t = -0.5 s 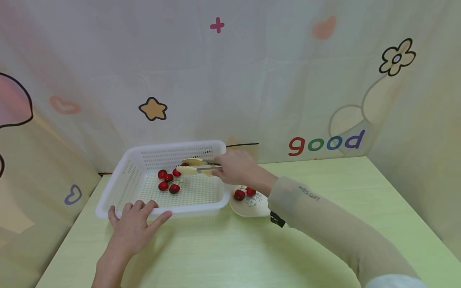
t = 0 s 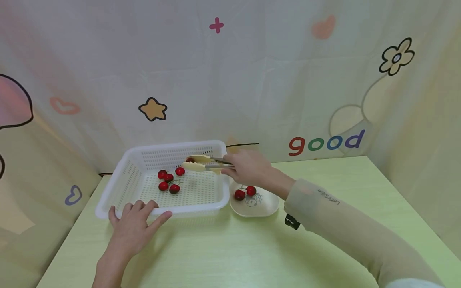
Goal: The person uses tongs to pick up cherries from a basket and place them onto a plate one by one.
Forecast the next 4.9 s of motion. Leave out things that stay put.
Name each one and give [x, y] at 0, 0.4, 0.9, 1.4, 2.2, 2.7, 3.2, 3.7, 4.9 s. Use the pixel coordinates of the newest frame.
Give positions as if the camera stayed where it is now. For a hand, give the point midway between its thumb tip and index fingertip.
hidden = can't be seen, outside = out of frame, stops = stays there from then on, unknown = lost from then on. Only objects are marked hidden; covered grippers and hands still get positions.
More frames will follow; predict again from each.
yellow-tipped metal tongs: [209, 164] [216, 165] [230, 164] [247, 163] [268, 174] [272, 187] [272, 192] [271, 193] [266, 171]
red cherry: [190, 161] [195, 161] [207, 159] [221, 155] [242, 166] [246, 181] [247, 187] stops
right hand: [228, 170] [235, 171] [249, 170] [264, 167] [283, 179] [285, 189] [285, 193] [286, 194] [279, 176]

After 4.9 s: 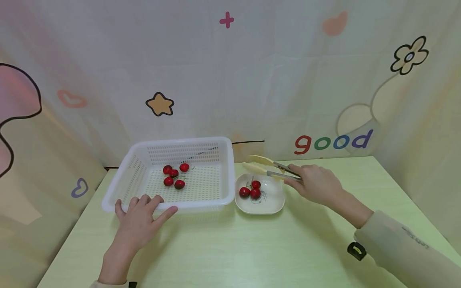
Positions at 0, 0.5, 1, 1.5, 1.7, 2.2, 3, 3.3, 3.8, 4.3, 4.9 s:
yellow-tipped metal tongs: [272, 169] [260, 155] [236, 155] [217, 156] [212, 158] [202, 164] [197, 168] [197, 168] [199, 166] [205, 163] [214, 163]
red cherry: [184, 167] [184, 167] [184, 167] [184, 167] [184, 167] [184, 167] [183, 168] [184, 168] [184, 165] [185, 162] [191, 161]
right hand: [285, 174] [273, 161] [252, 161] [232, 160] [228, 162] [219, 167] [214, 171] [214, 171] [218, 169] [222, 165] [233, 168]

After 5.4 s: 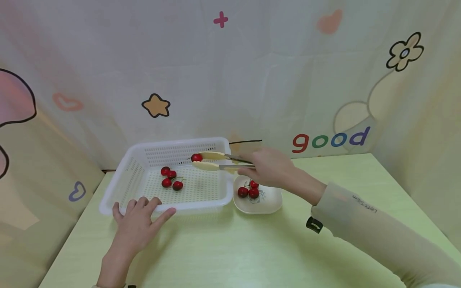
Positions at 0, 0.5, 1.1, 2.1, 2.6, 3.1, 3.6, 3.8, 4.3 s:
yellow-tipped metal tongs: [223, 162] [238, 160] [258, 163] [274, 182] [273, 185] [273, 182] [276, 178] stops
red cherry: [197, 158] [210, 155] [229, 153] [247, 175] [246, 180] [244, 184] stops
right hand: [240, 167] [255, 168] [274, 168] [288, 185] [287, 188] [287, 185] [289, 183] stops

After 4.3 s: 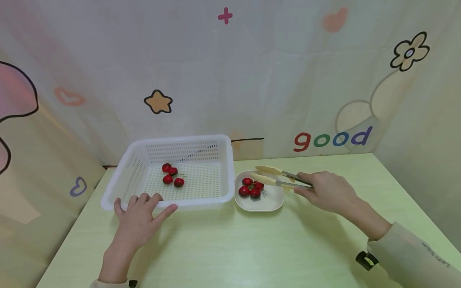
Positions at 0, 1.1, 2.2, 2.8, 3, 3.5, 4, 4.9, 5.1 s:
yellow-tipped metal tongs: [280, 178] [262, 156] [209, 161] [198, 176] [197, 177] [195, 180] [195, 177] [207, 169] [212, 169]
red cherry: [179, 182] [179, 182] [179, 182] [179, 182] [179, 182] [179, 182] [177, 178] [182, 168] [185, 168]
right hand: [293, 183] [276, 163] [229, 166] [217, 176] [216, 178] [215, 181] [215, 179] [227, 171] [232, 171]

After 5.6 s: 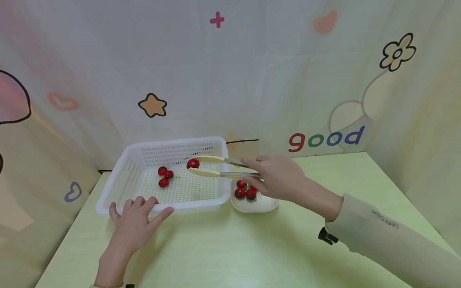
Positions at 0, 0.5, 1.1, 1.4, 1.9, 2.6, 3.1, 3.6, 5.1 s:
yellow-tipped metal tongs: [223, 167] [246, 168] [267, 174] [272, 180] [273, 191] [273, 198] [273, 194] [272, 180] [222, 163]
red cherry: [193, 165] [213, 163] [234, 166] [239, 173] [243, 186] [244, 196] [243, 203] stops
right hand: [244, 171] [264, 173] [283, 178] [288, 182] [289, 193] [289, 197] [290, 194] [287, 181] [240, 167]

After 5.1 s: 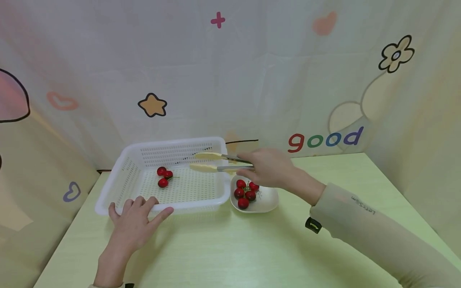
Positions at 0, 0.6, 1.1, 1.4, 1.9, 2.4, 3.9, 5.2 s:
yellow-tipped metal tongs: [222, 163] [201, 168] [192, 174] [187, 177] [183, 178] [182, 180] [187, 167] [213, 164]
red cherry: [163, 182] [163, 182] [163, 182] [163, 182] [163, 183] [163, 183] [165, 167] [186, 162]
right hand: [240, 167] [219, 169] [211, 174] [206, 176] [203, 178] [201, 179] [205, 168] [232, 166]

